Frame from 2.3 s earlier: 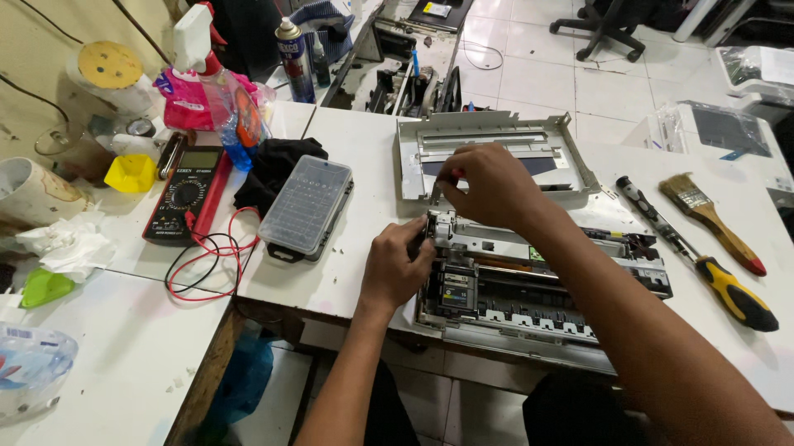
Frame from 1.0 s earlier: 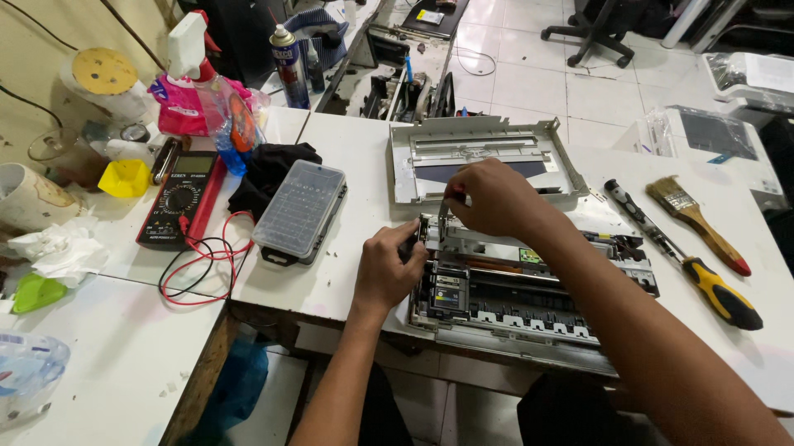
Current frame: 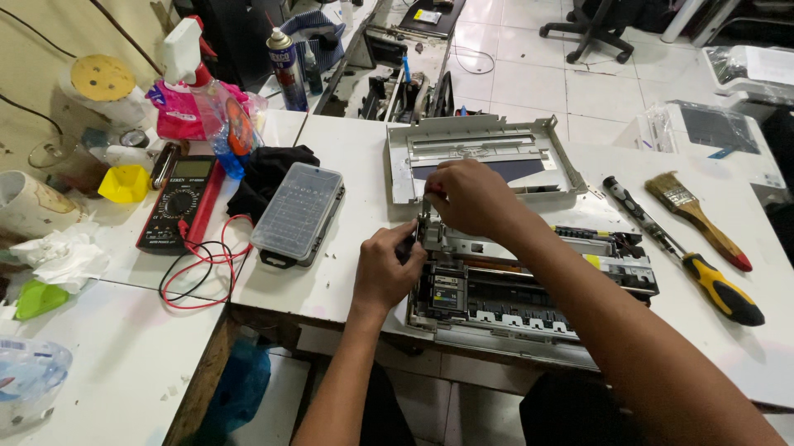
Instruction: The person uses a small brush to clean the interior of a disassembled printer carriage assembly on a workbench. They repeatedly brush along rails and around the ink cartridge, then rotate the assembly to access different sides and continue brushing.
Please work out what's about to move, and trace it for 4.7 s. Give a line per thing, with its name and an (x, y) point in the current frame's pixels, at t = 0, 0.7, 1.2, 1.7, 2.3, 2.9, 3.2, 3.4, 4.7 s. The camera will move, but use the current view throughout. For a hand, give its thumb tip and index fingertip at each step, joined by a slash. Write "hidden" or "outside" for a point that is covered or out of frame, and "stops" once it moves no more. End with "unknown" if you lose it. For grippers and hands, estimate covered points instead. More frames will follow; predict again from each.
small wooden brush with red tip: hidden (476, 194) (460, 196) (445, 198) (445, 202) (492, 167) (589, 228) (520, 270) (440, 248)
left hand: (418, 243)/(416, 221) (419, 244)/(417, 221) (419, 244)/(416, 222) (418, 246)/(416, 223) (416, 242)/(417, 218) (410, 237)/(413, 217) (408, 237)/(414, 221) (411, 233)/(415, 215) (396, 228)/(407, 217)
right hand: (432, 196)/(431, 196) (437, 202)/(437, 201) (432, 195)/(428, 195) (432, 203)/(435, 206) (430, 209)/(429, 208) (467, 174)/(471, 190) (602, 163)/(578, 195) (522, 264)/(514, 263) (399, 241)/(433, 265)

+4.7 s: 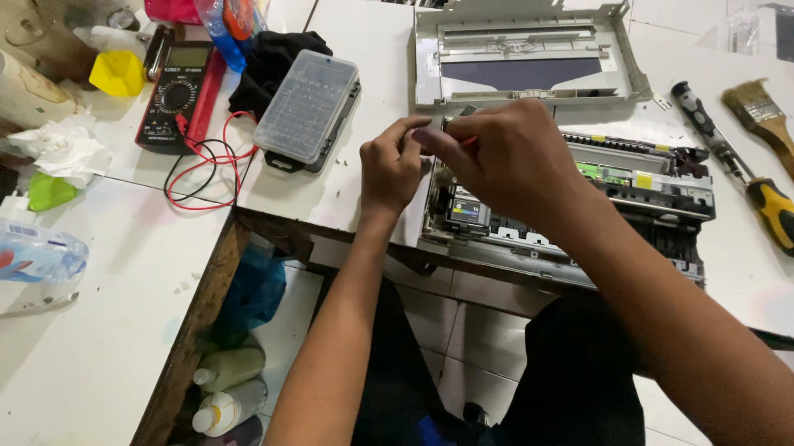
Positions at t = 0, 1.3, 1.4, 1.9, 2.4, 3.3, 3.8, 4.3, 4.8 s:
small wooden brush with red tip: (466, 149) (474, 182) (502, 134) (507, 140) (506, 140) (503, 152) (499, 162) (492, 176) (492, 176)
left hand: (416, 132)/(429, 120) (413, 129)/(432, 123) (413, 132)/(430, 125) (419, 136)/(431, 128) (422, 138)/(431, 130) (434, 134)/(436, 132) stops
right hand: (418, 137)/(456, 170) (457, 133)/(454, 166) (490, 89)/(495, 148) (502, 90)/(500, 133) (504, 111)/(507, 148) (491, 107)/(486, 148) (476, 164)/(482, 182) (475, 175)/(468, 177) (478, 181)/(463, 174)

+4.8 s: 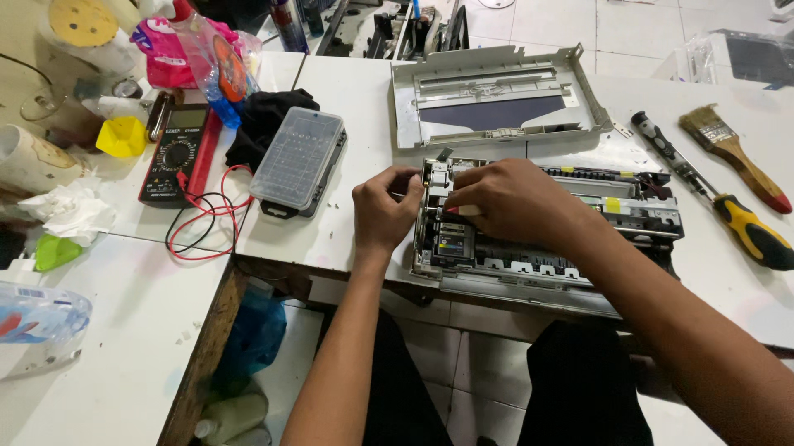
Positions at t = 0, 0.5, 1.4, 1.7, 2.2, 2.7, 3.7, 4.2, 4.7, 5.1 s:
small wooden brush with red tip: (471, 211) (482, 205) (474, 204) (519, 177) (485, 194) (486, 212) (566, 198) (567, 355) (500, 325) (504, 319)
left hand: (416, 178)/(418, 174) (414, 179)/(418, 174) (416, 177)/(420, 173) (414, 178)/(417, 175) (414, 179)/(418, 175) (415, 178)/(418, 174) (411, 177)/(416, 174) (413, 179)/(419, 176) (421, 179)/(419, 173) (447, 185)/(424, 171)
right hand: (459, 216)/(445, 210) (466, 210)/(452, 204) (460, 210)/(445, 208) (516, 125)/(498, 167) (469, 169)/(464, 201) (461, 197)/(463, 228) (549, 174)/(543, 187) (567, 356)/(561, 341) (498, 321)/(494, 330) (501, 321)/(498, 318)

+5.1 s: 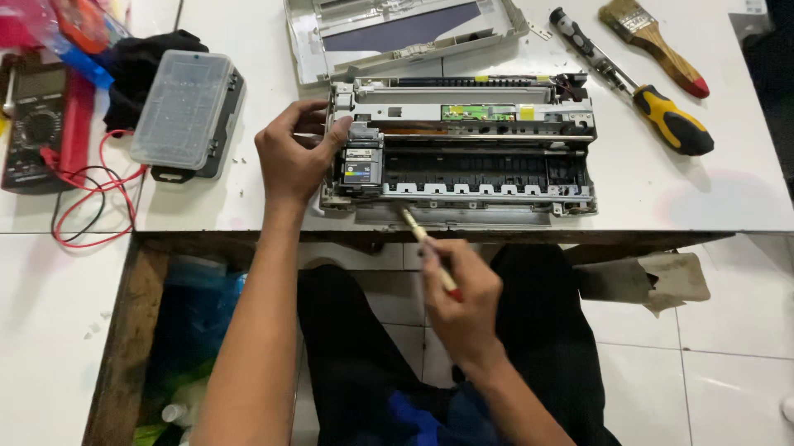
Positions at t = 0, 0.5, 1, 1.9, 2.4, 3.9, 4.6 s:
small wooden brush with red tip: (431, 251) (492, 250) (497, 252) (516, 292) (725, 213) (605, 199) (604, 201)
left hand: (352, 116)/(328, 105) (343, 116)/(332, 104) (338, 115)/(326, 104) (334, 114)/(328, 108) stops
right hand: (427, 254)/(424, 252) (474, 239)/(474, 233) (483, 254)/(480, 238) (507, 281)/(499, 278) (740, 201)/(720, 202) (604, 209)/(572, 179) (599, 213)/(563, 175)

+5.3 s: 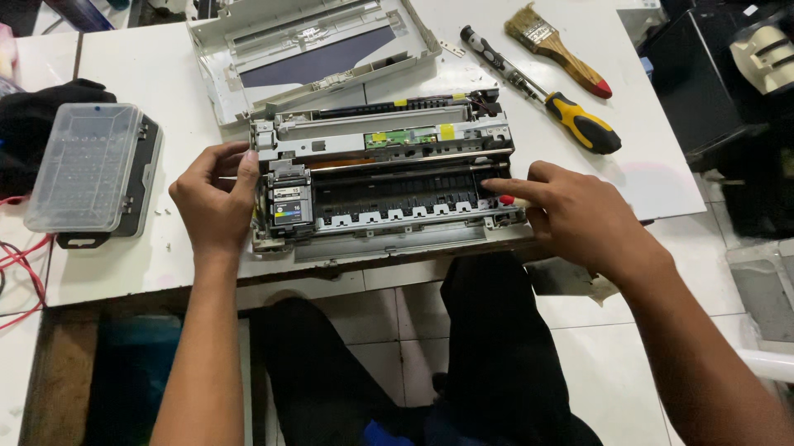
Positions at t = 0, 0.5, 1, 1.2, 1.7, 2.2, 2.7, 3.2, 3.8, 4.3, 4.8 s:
small wooden brush with red tip: (533, 203) (534, 203) (541, 201) (536, 200) (562, 198) (549, 194) (535, 204) (566, 206) (546, 205) (574, 204) (569, 204)
right hand: (530, 212)/(486, 182) (533, 210)/(494, 187) (537, 203)/(503, 187) (531, 205)/(495, 186) (525, 203)/(481, 191) (545, 201)/(505, 177) (529, 205)/(485, 181) (537, 209)/(481, 185) (543, 210)/(501, 189) (538, 208)/(498, 189) (530, 208)/(487, 188)

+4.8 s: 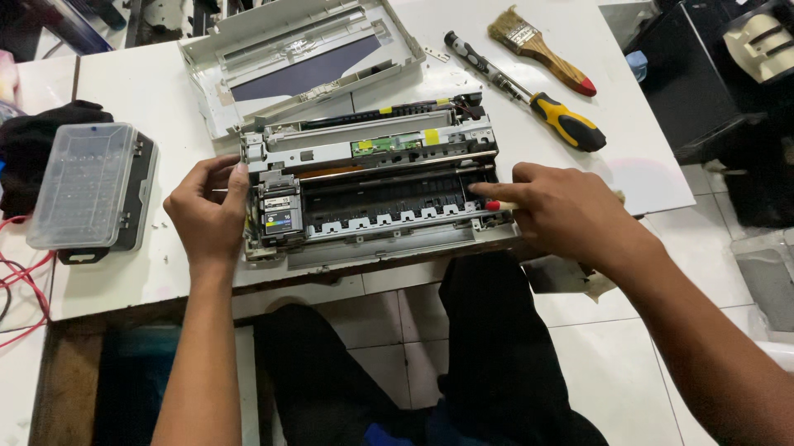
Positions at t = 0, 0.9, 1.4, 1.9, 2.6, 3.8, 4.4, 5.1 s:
small wooden brush with red tip: (556, 202) (555, 190) (564, 192) (573, 173) (640, 240) (441, 219) (462, 220) (433, 222)
left hand: (239, 161)/(238, 158) (242, 162)/(239, 158) (240, 164)/(237, 158) (239, 166)/(241, 160) (242, 165)/(241, 157) (253, 170)/(245, 132) (262, 185)/(236, 133) (268, 177)/(246, 146)
right hand: (518, 208)/(475, 189) (518, 193)/(476, 192) (530, 201)/(490, 193) (537, 174)/(519, 147) (683, 172)/(617, 150) (435, 216)/(428, 214) (459, 211)/(453, 216) (424, 216)/(417, 215)

